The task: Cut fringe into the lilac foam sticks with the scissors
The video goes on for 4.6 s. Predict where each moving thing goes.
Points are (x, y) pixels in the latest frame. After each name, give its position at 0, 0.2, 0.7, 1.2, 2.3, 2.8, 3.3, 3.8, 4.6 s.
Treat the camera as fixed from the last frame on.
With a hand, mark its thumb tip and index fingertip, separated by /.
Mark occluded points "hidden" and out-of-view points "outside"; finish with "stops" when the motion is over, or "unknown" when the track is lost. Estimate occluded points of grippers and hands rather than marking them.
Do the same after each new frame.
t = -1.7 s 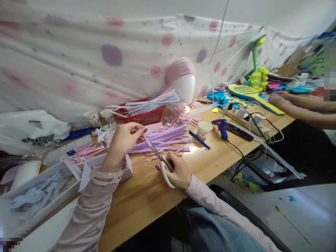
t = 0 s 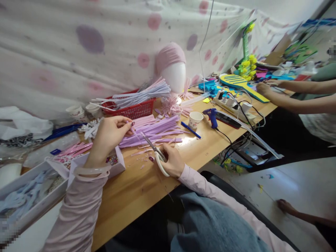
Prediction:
left hand: (133, 125)/(134, 125) (133, 124)/(134, 124) (134, 124)/(134, 124) (134, 123)/(134, 124) (142, 123)/(134, 131) (141, 123)/(133, 131) (141, 124)/(134, 130) (143, 123)/(133, 130) (144, 123)/(133, 130)

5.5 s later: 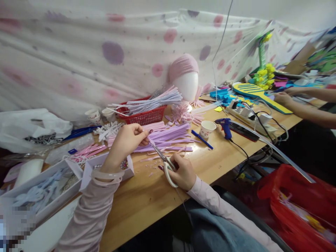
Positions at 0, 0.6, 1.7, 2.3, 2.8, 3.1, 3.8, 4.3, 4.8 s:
white-handled scissors: (165, 160) (164, 160) (164, 160) (164, 161) (165, 161) (166, 161) (166, 160) (176, 154) (181, 163)
thin lilac foam stick: (151, 142) (151, 143) (151, 143) (151, 144) (151, 144) (153, 144) (154, 144) (147, 146) (142, 146)
left hand: (157, 131)/(146, 136) (152, 132)/(143, 138) (150, 132)/(143, 139) (150, 133)/(145, 141) (152, 132)/(146, 140) (155, 131)/(149, 140) (153, 133)/(149, 138) (149, 133)/(143, 139) (145, 130)/(136, 137)
right hand: (161, 167)/(174, 168) (160, 168)/(174, 168) (160, 168)/(174, 169) (160, 168)/(175, 169) (161, 169)/(174, 169) (161, 168)/(175, 169) (162, 166)/(175, 168) (173, 161)/(185, 159) (189, 168)/(191, 164)

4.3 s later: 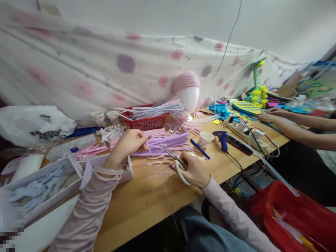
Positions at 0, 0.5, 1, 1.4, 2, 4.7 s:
white-handled scissors: (176, 160) (179, 170) (184, 170) (173, 151) (173, 154) (156, 152)
thin lilac foam stick: (150, 150) (146, 149) (147, 149) (160, 159) (163, 157) (148, 166)
left hand: (152, 138)/(146, 143) (150, 135)/(141, 141) (151, 136)/(143, 142) (161, 140)/(151, 144) (165, 143)/(156, 145) (159, 145)/(155, 148)
right hand: (172, 167)/(183, 166) (187, 175)/(189, 171) (189, 174)/(193, 171) (166, 163)/(173, 158) (162, 166)/(171, 159) (219, 183)/(213, 169)

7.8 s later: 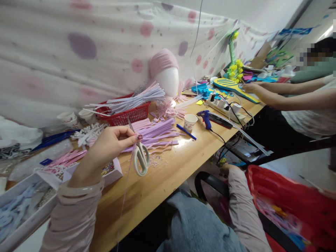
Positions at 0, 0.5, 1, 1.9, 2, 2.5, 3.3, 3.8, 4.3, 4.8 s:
white-handled scissors: (138, 146) (138, 146) (139, 146) (150, 143) (148, 147) (148, 152) (146, 154) (146, 153) (149, 152) (154, 151)
thin lilac foam stick: (131, 161) (132, 162) (132, 160) (139, 152) (142, 156) (144, 158) (143, 156) stops
left hand: (141, 138)/(136, 142) (144, 138)/(137, 142) (143, 138)/(138, 142) (139, 140)/(133, 143) (141, 143)/(135, 146) (143, 147)/(137, 148) (144, 148)/(138, 149) (143, 149)/(137, 149) (142, 148)/(136, 146) (138, 146)/(133, 149)

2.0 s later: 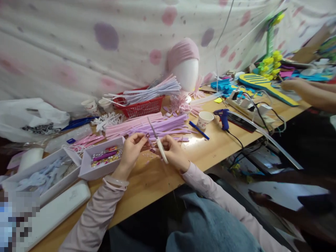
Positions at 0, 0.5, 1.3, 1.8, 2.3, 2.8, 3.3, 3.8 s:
white-handled scissors: (158, 141) (157, 145) (155, 147) (156, 146) (158, 145) (163, 145) (175, 154) (172, 158)
left hand: (152, 135)/(146, 137) (153, 139)/(147, 140) (154, 141)/(149, 141) (154, 141)/(148, 140) (152, 141)/(146, 138) (148, 137)/(144, 140) (144, 135)/(143, 137) (145, 136)/(142, 139)
right hand: (151, 152)/(162, 145) (150, 157)/(161, 148) (150, 154)/(159, 150) (150, 156)/(160, 150) (152, 155)/(162, 148) (156, 154)/(166, 148) (172, 161)/(182, 159) (172, 164)/(179, 163)

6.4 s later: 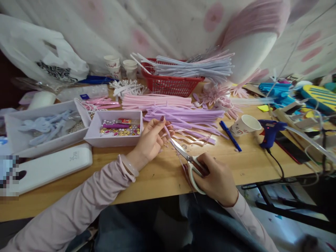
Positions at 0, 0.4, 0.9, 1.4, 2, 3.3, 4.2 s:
white-handled scissors: (190, 160) (190, 159) (201, 151) (206, 148) (196, 150) (202, 149) (196, 151)
thin lilac foam stick: (171, 140) (171, 140) (180, 136) (180, 135) (176, 137) stops
left hand: (167, 120)/(160, 122) (166, 120)/(160, 122) (172, 122)/(165, 124) (171, 121)/(162, 127) (169, 123)/(161, 128) (168, 125)/(163, 129) (173, 127)/(165, 130)
right hand: (187, 166)/(199, 169) (189, 166)/(199, 169) (204, 157)/(211, 159) (205, 156)/(216, 154) (199, 154)/(204, 156) (201, 156)/(210, 156) (193, 160)/(205, 158)

